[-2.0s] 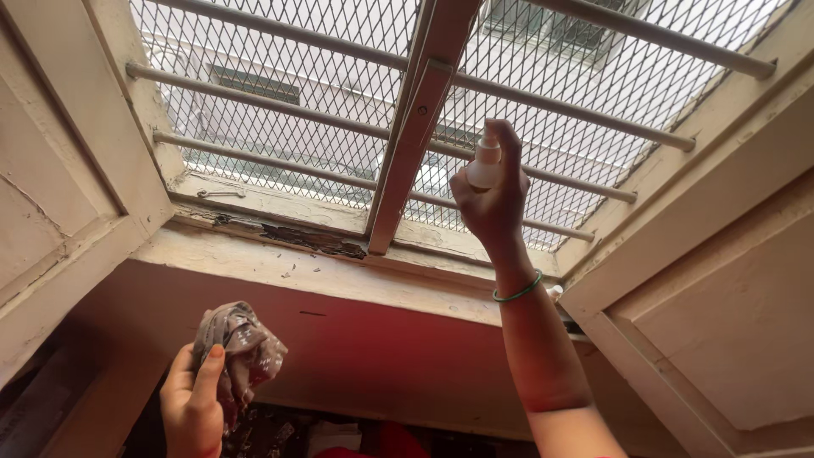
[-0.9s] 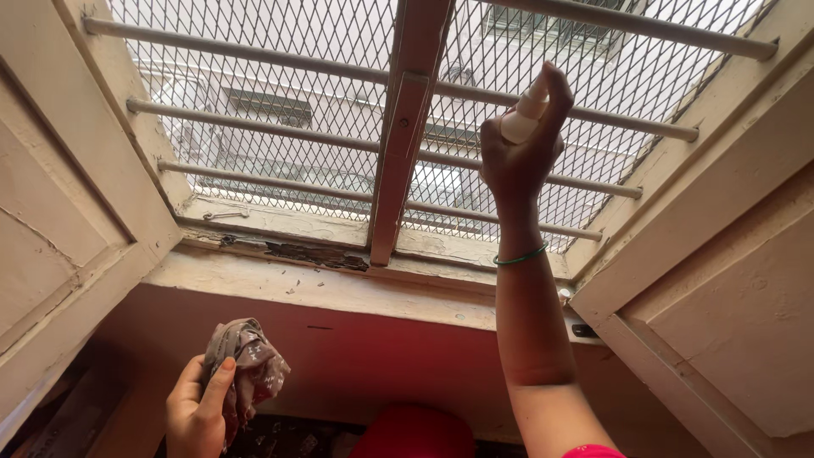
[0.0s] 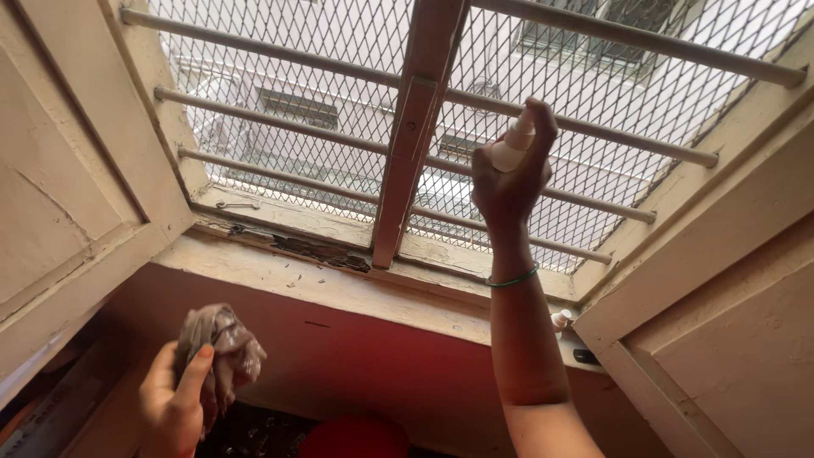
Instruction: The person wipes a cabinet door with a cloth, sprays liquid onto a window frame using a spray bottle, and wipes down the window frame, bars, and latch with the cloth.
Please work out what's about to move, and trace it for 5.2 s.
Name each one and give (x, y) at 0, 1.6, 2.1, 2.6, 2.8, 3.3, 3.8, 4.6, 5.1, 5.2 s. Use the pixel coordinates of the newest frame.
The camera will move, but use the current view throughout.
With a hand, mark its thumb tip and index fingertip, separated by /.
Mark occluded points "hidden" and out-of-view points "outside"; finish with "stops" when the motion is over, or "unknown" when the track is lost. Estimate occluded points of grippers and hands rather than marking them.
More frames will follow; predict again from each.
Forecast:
crumpled brown patterned cloth: (225, 352) (197, 214) (204, 214) (205, 215) (204, 214) (209, 218) stops
white spray bottle with orange label: (509, 151) hidden hidden (429, 28) (416, 73) (412, 93) (444, 110) (415, 197) (393, 244) (391, 250)
left hand: (206, 347)/(211, 344) (220, 234)/(205, 223) (224, 238)/(209, 224) stops

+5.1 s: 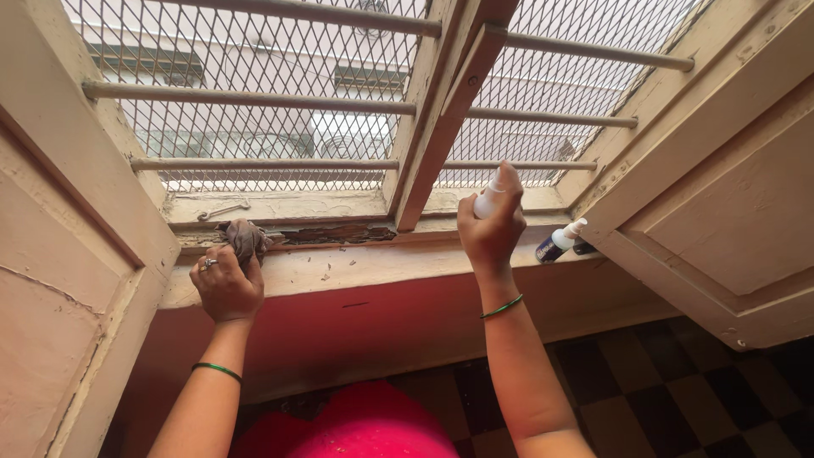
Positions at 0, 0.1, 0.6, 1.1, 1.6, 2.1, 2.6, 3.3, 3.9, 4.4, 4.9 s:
crumpled brown patterned cloth: (247, 238) (247, 239) (257, 241) (415, 274) (431, 265) (435, 274) stops
white spray bottle with orange label: (487, 204) (480, 210) (443, 243) (523, 230) (566, 216) (502, 236) (494, 249) (417, 159) (412, 121) (401, 176) (396, 201)
left hand: (255, 256)/(233, 249) (254, 256)/(234, 249) (265, 259)/(247, 251) (404, 279)/(402, 253) (419, 270)/(413, 248) (504, 239)/(503, 217) (515, 257)/(488, 194) (425, 166)/(420, 107) (420, 128)/(410, 66) (409, 178)/(394, 126) (402, 209)/(389, 154)
right hand: (478, 193)/(505, 168) (474, 202)/(496, 175) (456, 230)/(475, 193) (573, 214)/(553, 202) (610, 198)/(579, 177) (517, 229)/(525, 179) (512, 238)/(499, 206) (556, 271)/(549, 256) (541, 269)/(535, 251) (540, 265)/(544, 235) (532, 265)/(535, 236)

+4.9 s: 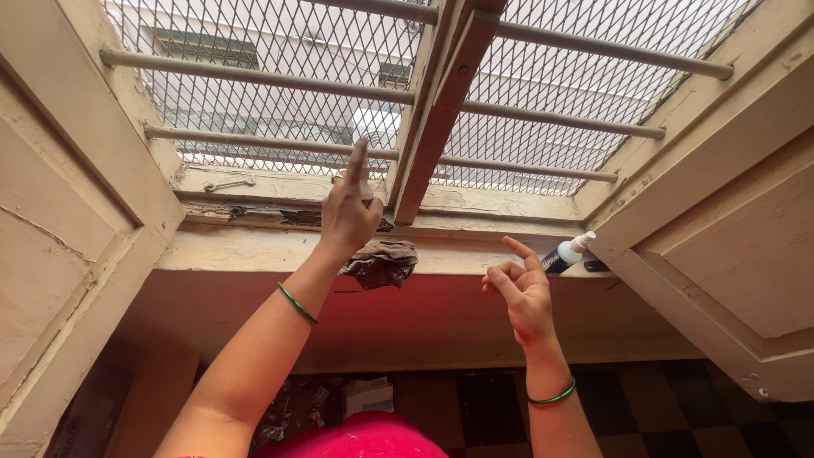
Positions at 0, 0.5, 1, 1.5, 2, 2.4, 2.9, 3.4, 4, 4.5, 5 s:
white spray bottle with orange label: (365, 191) (363, 180) (370, 176) (366, 206) (350, 201) (345, 204) (340, 207) (397, 260) (467, 282) (478, 287) (404, 240)
left hand: (373, 200)/(359, 142) (370, 187)/(356, 131) (373, 179)/(367, 130) (369, 211)/(365, 164) (348, 212)/(345, 166) (335, 203)/(335, 162) (358, 218)/(322, 170) (378, 238)/(361, 211) (359, 190)/(360, 193) (312, 232)/(309, 230) (184, 393)/(155, 388)
right hand: (495, 270)/(505, 242) (492, 262)/(503, 234) (481, 263)/(491, 235) (480, 272)/(488, 247) (475, 271)/(482, 246) (477, 271)/(483, 248) (418, 263)/(423, 236) (396, 261)/(398, 247) (465, 274)/(476, 263) (467, 272)/(480, 263) (396, 240)/(399, 202)

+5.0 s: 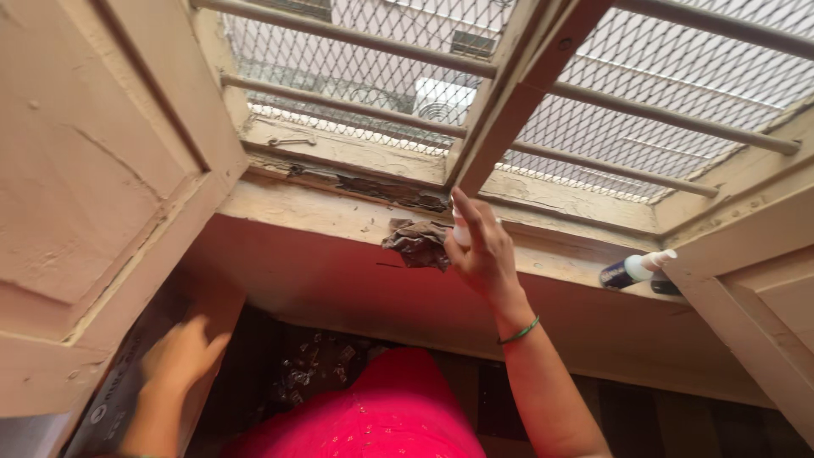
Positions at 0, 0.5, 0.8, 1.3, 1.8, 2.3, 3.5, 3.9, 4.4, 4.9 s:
white spray bottle with orange label: (462, 232) (455, 200) (449, 201) (438, 200) (446, 202) (413, 197) (360, 167) (336, 160) (325, 164) (340, 165)
left hand: (225, 334)/(202, 325) (322, 198)/(302, 174) (320, 196)/(301, 172) (321, 197)/(300, 173) (317, 195)/(299, 172) (317, 194)/(297, 171) (318, 196)/(293, 173) (323, 196)/(298, 174) (319, 196)/(301, 172) (317, 199)/(303, 182)
right hand: (452, 229)/(465, 190) (444, 198)/(459, 163) (447, 199)/(456, 164) (425, 198)/(451, 163) (443, 197)/(455, 168) (404, 191)/(418, 162) (350, 161)/(362, 130) (325, 156)/(336, 125) (311, 161)/(315, 127) (331, 161)/(334, 129)

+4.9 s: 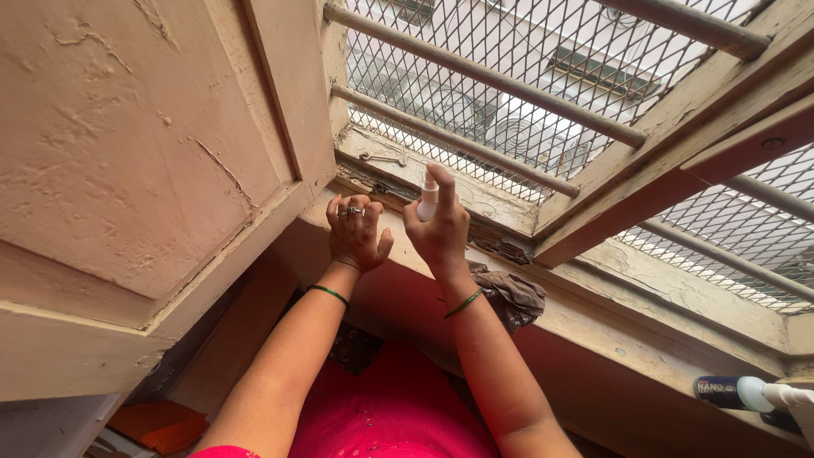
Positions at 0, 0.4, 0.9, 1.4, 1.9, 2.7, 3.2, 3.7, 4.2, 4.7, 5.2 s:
white spray bottle with orange label: (426, 209) (434, 196) (443, 175) (433, 155) (444, 139) (526, 228) (529, 241) (468, 107) (453, 67) (458, 58) outside
left hand: (388, 229)/(379, 209) (389, 231)/(379, 210) (387, 231)/(378, 209) (387, 229)/(379, 208) (388, 229)/(379, 206) (369, 86)/(337, 32) (373, 232)/(350, 190) (297, 242)/(293, 272) (319, 206)/(309, 244) (322, 205)/(311, 243) (323, 205)/(317, 244)
right hand: (416, 201)/(430, 171) (421, 187)/(443, 154) (427, 160)/(455, 134) (416, 142)/(447, 109) (425, 126)/(466, 89) (498, 211)/(558, 175) (502, 223)/(563, 187) (449, 91)/(486, 54) (434, 49)/outside (433, 32)/outside outside

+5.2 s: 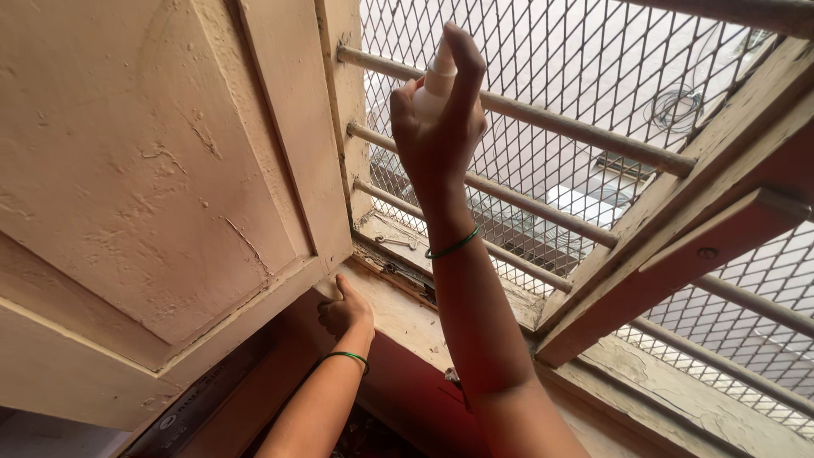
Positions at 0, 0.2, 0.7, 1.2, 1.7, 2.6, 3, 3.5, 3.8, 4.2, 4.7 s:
white spray bottle with orange label: (430, 99) (425, 73) (435, 60) (447, 58) (415, 154) (397, 221) (414, 220) (411, 259) (434, 283) (499, 353) (568, 430)
right hand: (416, 82)/(450, 39) (410, 58)/(437, 6) (423, 35)/outside (445, 49)/(458, 1) (414, 143)/(427, 108) (394, 210)/(405, 184) (406, 211)/(422, 186) (408, 248)/(422, 223) (430, 272)/(445, 249) (500, 336)/(511, 318) (562, 405)/(592, 394)

